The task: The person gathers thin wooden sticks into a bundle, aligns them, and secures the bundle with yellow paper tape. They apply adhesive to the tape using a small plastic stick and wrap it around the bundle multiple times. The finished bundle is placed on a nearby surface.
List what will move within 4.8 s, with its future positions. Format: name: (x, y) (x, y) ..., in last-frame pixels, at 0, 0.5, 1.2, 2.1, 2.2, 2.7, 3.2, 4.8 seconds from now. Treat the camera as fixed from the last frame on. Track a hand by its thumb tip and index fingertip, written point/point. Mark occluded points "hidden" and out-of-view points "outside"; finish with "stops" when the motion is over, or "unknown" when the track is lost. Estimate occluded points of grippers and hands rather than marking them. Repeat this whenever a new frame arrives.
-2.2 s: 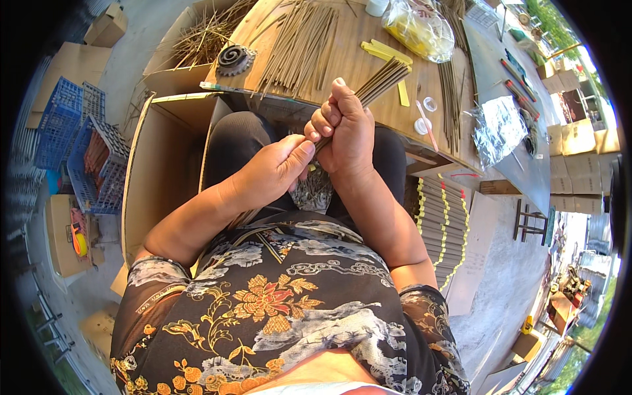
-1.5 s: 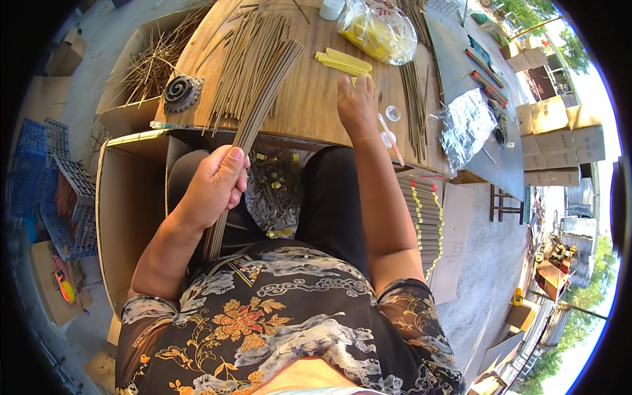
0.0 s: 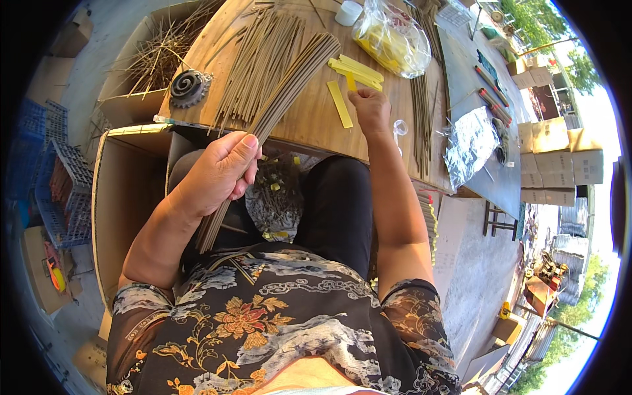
bundle of thin wooden sticks: (253, 140) (257, 166) (270, 189) (277, 190) (277, 190) (277, 188) (279, 184) (296, 201)
yellow paper strip: (351, 82) (289, 163) (274, 187) (283, 188) (282, 188) (282, 189) (283, 182) (300, 200)
left hand: (252, 135)/(259, 159) (262, 159)/(266, 181) (268, 187)/(285, 195) (274, 184)/(286, 209) (275, 184)/(285, 209) (273, 184)/(286, 206) (277, 189)/(282, 177) (291, 201)/(297, 169)
right hand: (350, 94)/(354, 97) (296, 166)/(290, 178) (277, 195)/(279, 214) (284, 197)/(292, 216) (285, 196)/(292, 216) (286, 198)/(291, 216) (290, 197)/(292, 199) (304, 217)/(313, 221)

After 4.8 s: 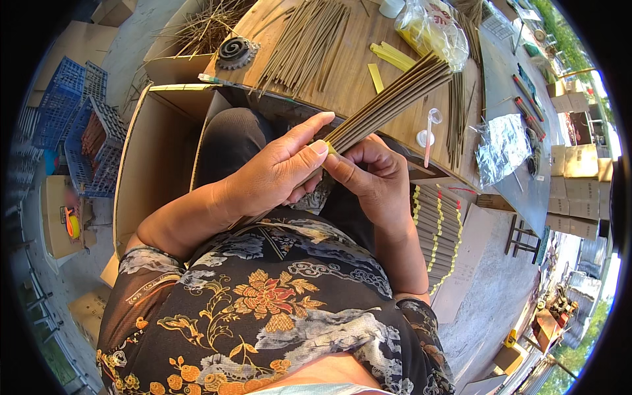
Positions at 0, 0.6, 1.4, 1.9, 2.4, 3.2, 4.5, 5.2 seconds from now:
bundle of thin wooden sticks: (326, 148) (318, 141) (335, 160) (339, 175) (338, 158) (344, 148) (339, 130) (332, 140)
yellow paper strip: (330, 148) (328, 142) (319, 145) (316, 160) (316, 150) (325, 163) (333, 150) (328, 145)
left hand: (321, 144)/(331, 124) (321, 142)/(315, 108) (328, 156)/(324, 108) (335, 166)/(347, 176) (335, 158)/(335, 176) (333, 158)/(341, 142) (312, 145)/(336, 114) (322, 164)/(339, 125)
right hand: (331, 162)/(340, 170) (327, 155)/(343, 153) (343, 176)/(328, 157) (340, 201)/(340, 165) (341, 154)/(341, 145) (345, 144)/(345, 144) (330, 144)/(339, 133) (332, 155)/(339, 132)

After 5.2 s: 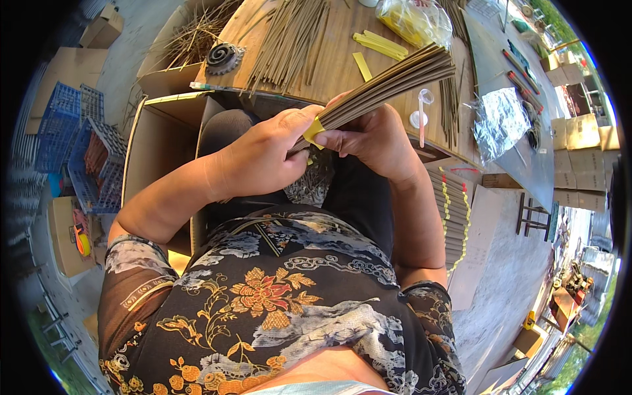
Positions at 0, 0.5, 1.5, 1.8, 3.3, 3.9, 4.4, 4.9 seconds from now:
bundle of thin wooden sticks: (318, 126) (316, 126) (350, 99) (342, 79) (347, 77) (340, 69) (333, 57) (328, 65)
yellow paper strip: (314, 131) (311, 134) (339, 119) (342, 93) (349, 92) (344, 82) (335, 64) (325, 73)
small plastic glue applicator stick: (422, 120) (422, 120) (422, 120) (420, 114) (428, 126) (433, 132) (422, 113) (350, 98)
left hand: (311, 151)/(322, 111) (313, 129)/(320, 147) (339, 107)/(343, 116) (337, 81)/(340, 93) (343, 80)/(355, 92) (335, 67)/(353, 83) (318, 49)/(353, 65) (308, 57)/(348, 75)
right hand: (319, 140)/(324, 118) (318, 144)/(324, 112) (411, 56)/(384, 54) (418, 125)/(421, 138) (437, 134)/(435, 137) (443, 145)/(439, 146) (441, 138)/(441, 128) (384, 122)/(383, 112)

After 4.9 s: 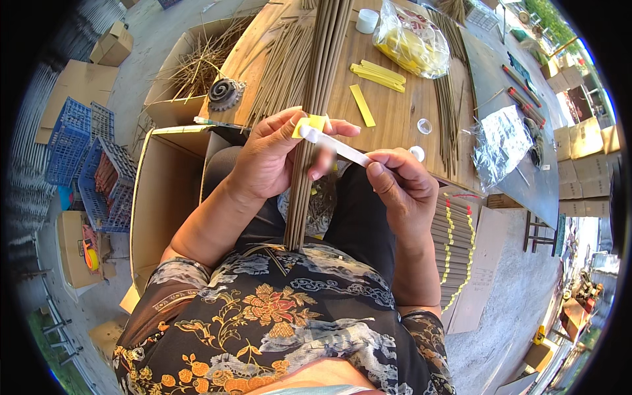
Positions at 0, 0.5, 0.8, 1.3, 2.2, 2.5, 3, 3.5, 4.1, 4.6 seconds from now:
bundle of thin wooden sticks: (313, 117) (310, 117) (311, 116) (307, 115) (305, 113) (306, 113) (307, 113) (307, 111) (338, 116) (335, 135)
yellow paper strip: (310, 125) (306, 125) (306, 124) (306, 122) (306, 121) (306, 120) (308, 121) (307, 116) (339, 132) (328, 152)
small plastic glue applicator stick: (338, 146) (331, 144) (329, 144) (332, 149) (337, 138) (336, 147) (338, 145) (428, 136) (422, 149) (428, 165)
left hand: (293, 112)/(334, 125) (290, 116)/(331, 125) (292, 115)/(332, 123) (286, 106)/(329, 120) (289, 108)/(330, 115) (287, 107)/(326, 118) (286, 107)/(327, 119) (289, 100)/(325, 117) (334, 122)/(350, 125) (319, 144)/(345, 145)
right hand: (371, 169)/(370, 158) (365, 167)/(363, 157) (366, 168)/(363, 157) (370, 169)/(366, 159) (367, 175)/(372, 159) (369, 181)/(371, 168) (368, 182)/(374, 166) (431, 163)/(433, 157) (419, 158)/(431, 151) (334, 162)/(327, 139)

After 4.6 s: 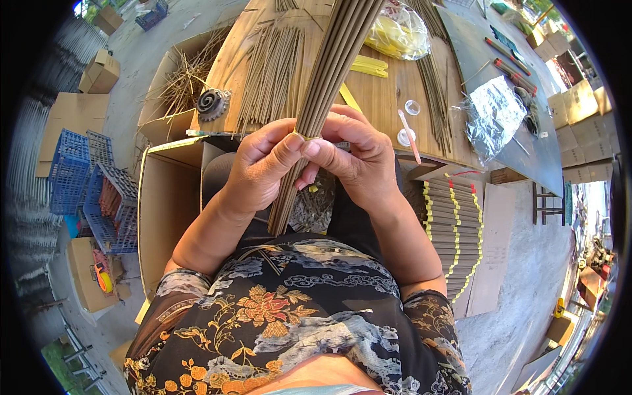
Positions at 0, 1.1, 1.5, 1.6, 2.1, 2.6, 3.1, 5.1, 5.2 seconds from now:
bundle of thin wooden sticks: (309, 123) (303, 129) (301, 130) (302, 129) (296, 110) (316, 92) (265, 159) (262, 135) (258, 139)
yellow paper strip: (305, 141) (300, 142) (298, 144) (299, 141) (294, 127) (289, 161) (284, 198) hidden hidden
left hand: (294, 135)/(322, 133) (278, 123)/(317, 136) (275, 123)/(319, 134) (277, 123)/(321, 131) (276, 113)/(316, 114) (277, 120)/(285, 88) (234, 59)/(254, 33) (222, 51)/(233, 52) (215, 51)/(229, 53)
right hand: (310, 150)/(303, 129) (310, 147)/(307, 124) (312, 147)/(302, 121) (309, 155)/(297, 124) (341, 120)/(324, 85) (300, 109)/(292, 100) (249, 170)/(255, 171) (251, 144)/(268, 137) (245, 146)/(264, 136)

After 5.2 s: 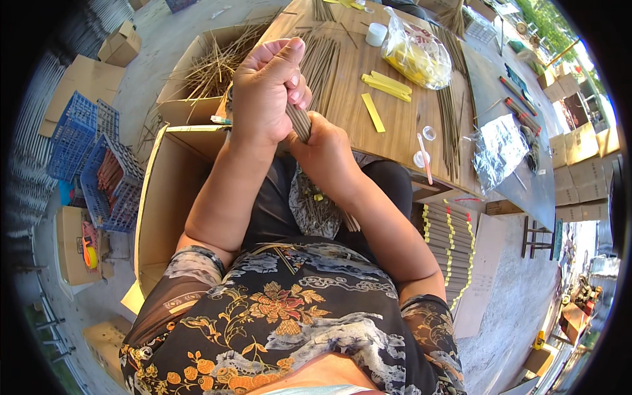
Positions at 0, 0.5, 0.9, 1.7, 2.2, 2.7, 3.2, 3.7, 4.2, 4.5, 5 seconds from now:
bundle of thin wooden sticks: (306, 133) (307, 134) (306, 143) (303, 136) (315, 123) (298, 118) (296, 123) (301, 109) (299, 127) (297, 116) (305, 117)
yellow paper strip: hidden hidden (320, 192) hidden hidden hidden (312, 172) (316, 172) (319, 172) hidden hidden
left hand: (293, 41)/(302, 47) (296, 42)/(310, 40) (304, 60)/(309, 53) (301, 46)/(306, 46) (225, 2)/outside (294, 29)/(292, 24) (300, 33)/(306, 26) (298, 44)/(275, 24) (305, 46)/(314, 36) (292, 30)/(289, 21) (326, 85)/(302, 64)
right hand: (286, 138)/(304, 133) (287, 136)/(294, 135) (281, 148)/(285, 148) (280, 140)/(290, 129) (288, 116)/(297, 114) (281, 119)/(289, 105) (274, 130)/(275, 121) (292, 109)/(299, 97) (275, 135)/(276, 121) (287, 119)/(292, 106) (288, 115)/(292, 100)

